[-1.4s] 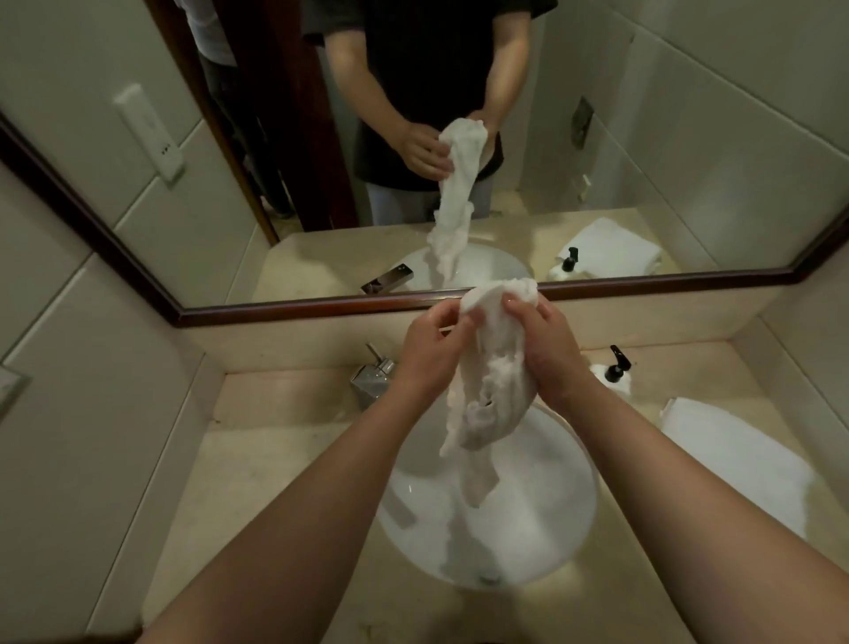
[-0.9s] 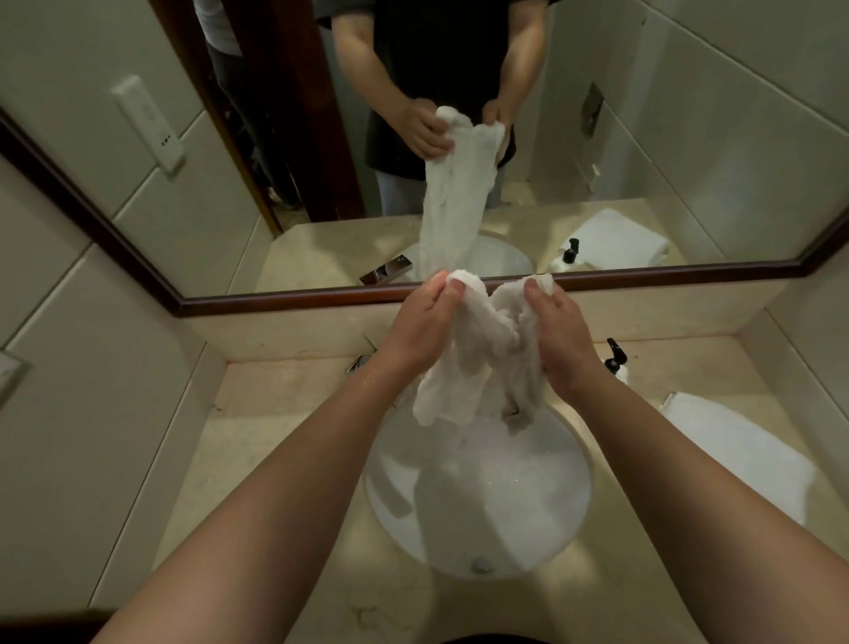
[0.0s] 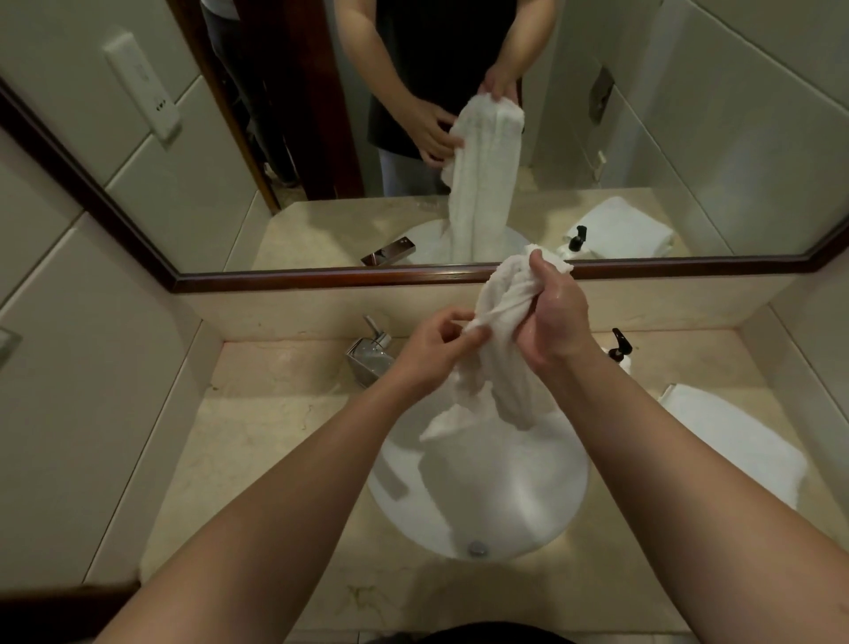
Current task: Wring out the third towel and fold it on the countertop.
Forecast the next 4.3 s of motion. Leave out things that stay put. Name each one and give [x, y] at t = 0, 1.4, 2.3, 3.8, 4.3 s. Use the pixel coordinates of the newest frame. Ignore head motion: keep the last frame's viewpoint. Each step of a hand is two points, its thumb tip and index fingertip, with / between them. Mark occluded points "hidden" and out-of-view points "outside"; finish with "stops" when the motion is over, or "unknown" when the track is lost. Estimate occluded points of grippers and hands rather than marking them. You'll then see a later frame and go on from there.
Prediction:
wet white towel: [501, 339] [460, 341] [339, 347] [360, 371] [380, 373]
left hand: [488, 329]/[481, 321] [435, 288]/[429, 305] [319, 220]/[328, 242] [378, 352]/[388, 335] [399, 264]/[438, 324]
right hand: [528, 256]/[511, 260] [475, 214]/[477, 254] [375, 261]/[344, 289] [380, 273]/[362, 310] [382, 362]/[390, 279]

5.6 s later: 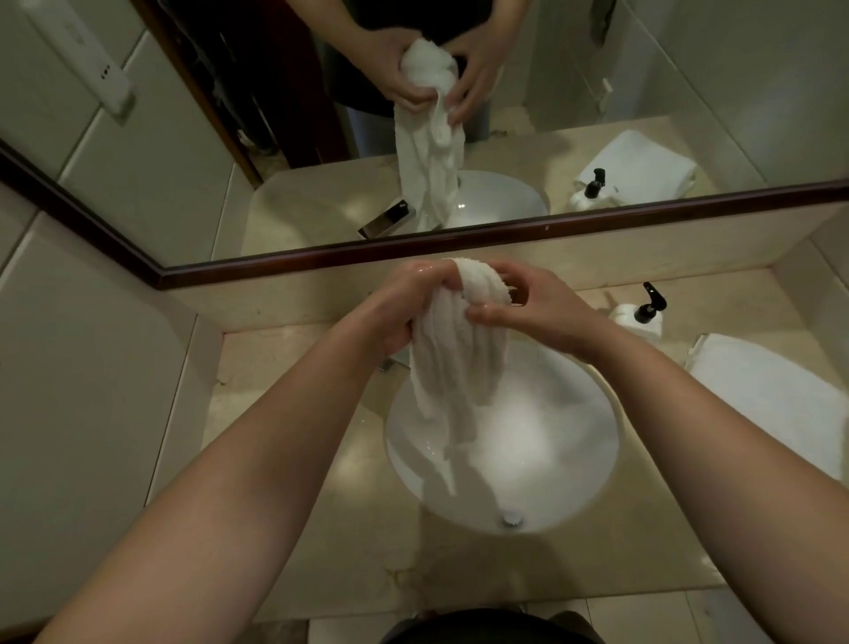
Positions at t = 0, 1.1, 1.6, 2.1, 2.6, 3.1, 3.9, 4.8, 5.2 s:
wet white towel: [458, 343] [477, 319] [481, 373] [511, 358] [514, 381] [538, 386] [504, 398] [491, 381] [484, 388]
left hand: [463, 289]/[479, 286] [475, 248]/[497, 250] [446, 246]/[446, 270] [470, 242]/[524, 269] [513, 307]/[497, 317] [502, 285]/[519, 283] [494, 332]/[485, 341] [480, 293]/[479, 275] [470, 324]/[469, 315]
right hand: [467, 311]/[466, 271] [492, 181]/[454, 264] [438, 337]/[443, 309] [501, 315]/[470, 321] [486, 359]/[488, 367] [521, 336]/[497, 365] [511, 344]/[502, 399] [507, 299]/[461, 336] [500, 335]/[478, 382]

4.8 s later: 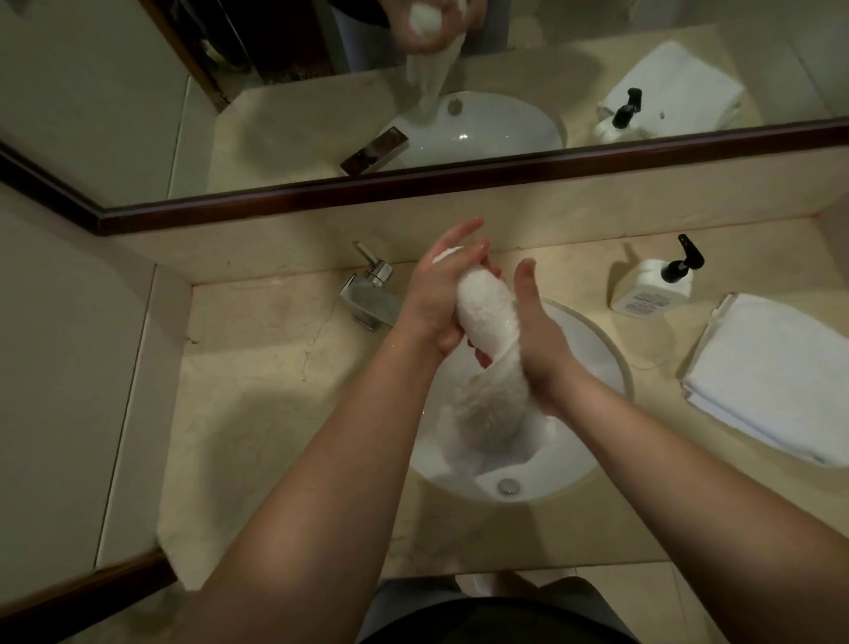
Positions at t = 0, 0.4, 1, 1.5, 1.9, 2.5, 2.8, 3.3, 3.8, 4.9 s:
wet white towel: [497, 359] [488, 363] [520, 369] [496, 351] [488, 348] [510, 329] [514, 322] [484, 287] [501, 284] [498, 346]
left hand: [487, 249]/[486, 226] [472, 285]/[472, 274] [458, 253]/[498, 260] [487, 245]/[495, 225] [466, 281]/[478, 259] [526, 275]/[542, 294] [551, 278]/[559, 296] [483, 211]/[479, 209] [467, 214]/[478, 227] [489, 290]/[490, 309]
right hand: [523, 260]/[462, 303] [509, 301]/[481, 355] [488, 315]/[477, 336] [516, 262]/[472, 316] [510, 283]/[477, 317] [489, 251]/[501, 296] [538, 173]/[499, 263] [510, 227]/[452, 279] [491, 298]/[480, 297] [512, 307]/[498, 354]

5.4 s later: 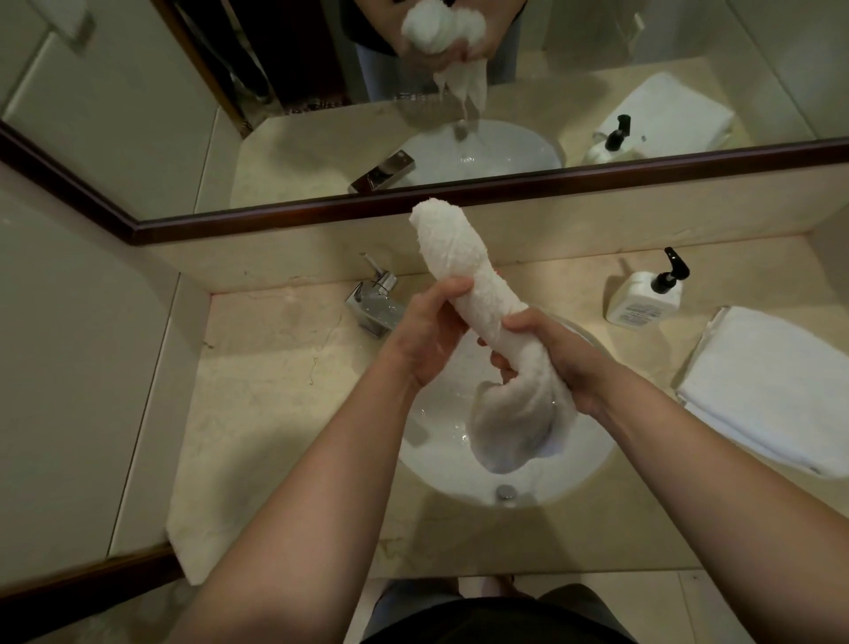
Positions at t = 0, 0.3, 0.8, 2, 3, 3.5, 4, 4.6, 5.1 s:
wet white towel: [501, 325] [495, 318] [479, 322] [474, 326] [487, 312] [492, 328] [437, 304] [450, 308] [450, 309]
left hand: [486, 275]/[494, 278] [498, 240]/[502, 255] [483, 277]/[477, 288] [478, 251]/[476, 262] [521, 280]/[519, 308] [510, 288]/[535, 302] [446, 271]/[447, 269] [451, 289]/[457, 288] [466, 286]/[472, 295]
right hand: [498, 325]/[480, 347] [485, 285]/[465, 328] [502, 297]/[483, 331] [484, 270]/[454, 324] [518, 278]/[487, 318] [530, 233]/[499, 277] [450, 309]/[439, 339] [480, 339]/[471, 356] [471, 303]/[460, 352]

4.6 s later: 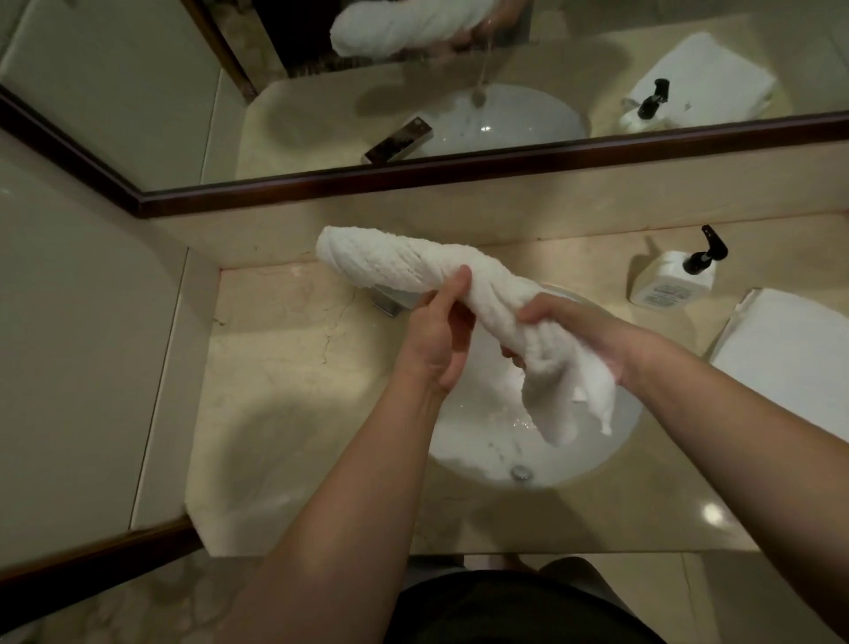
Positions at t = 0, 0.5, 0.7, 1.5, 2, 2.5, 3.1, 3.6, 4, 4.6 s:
wet white towel: [478, 289] [477, 291] [479, 285] [509, 319] [494, 310] [486, 300] [490, 295] [461, 299] [447, 292] [449, 296]
left hand: [481, 270]/[484, 268] [495, 266]/[500, 276] [515, 278]/[507, 289] [501, 273]/[517, 278] [511, 284]/[508, 302] [500, 277]/[496, 290] [476, 253]/[487, 259] [478, 262]/[472, 279] [474, 290]/[472, 299] [510, 251]/[521, 291]
right hand: [512, 324]/[498, 340] [504, 285]/[487, 335] [494, 317]/[504, 341] [541, 339]/[494, 366] [514, 305]/[502, 351] [515, 308]/[516, 344] [521, 329]/[497, 354] [497, 276]/[458, 314] [492, 298]/[478, 345] [504, 264]/[489, 307]

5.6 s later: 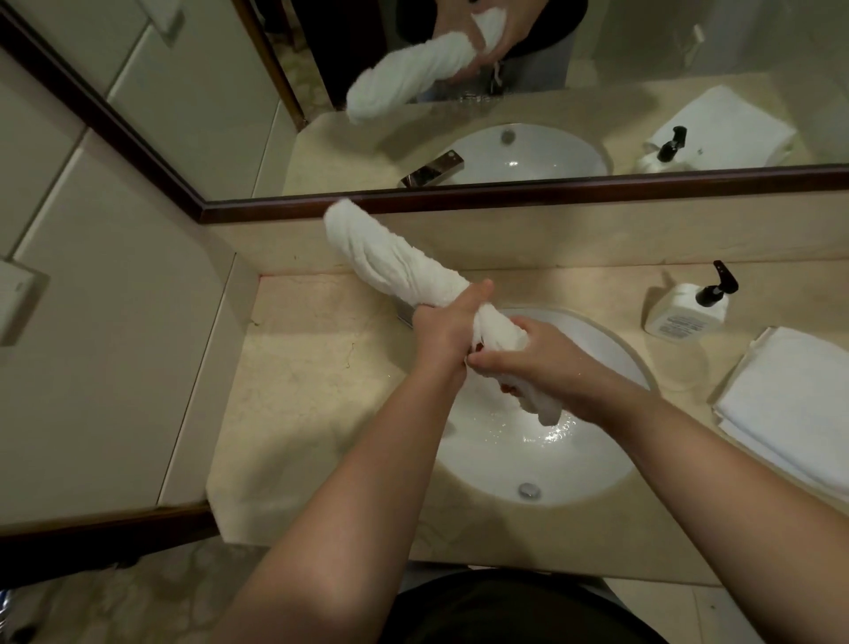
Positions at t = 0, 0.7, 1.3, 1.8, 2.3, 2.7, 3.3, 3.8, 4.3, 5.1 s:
wet white towel: [438, 289] [452, 307] [442, 294] [479, 294] [463, 281] [454, 279] [447, 296] [444, 286] [495, 281] [475, 292]
left hand: [494, 285]/[465, 302] [444, 263]/[464, 272] [485, 295]/[477, 300] [492, 282]/[515, 283] [496, 267]/[497, 281] [500, 280]/[494, 293] [495, 290]/[482, 302] [487, 270]/[480, 286] [493, 263]/[497, 268] [518, 283]/[513, 300]
right hand: [469, 362]/[479, 348] [484, 315]/[454, 355] [500, 301]/[490, 355] [516, 304]/[496, 353] [512, 283]/[481, 328] [510, 295]/[498, 353] [522, 285]/[496, 353] [525, 294]/[494, 352] [489, 305]/[484, 331] [536, 298]/[506, 360]

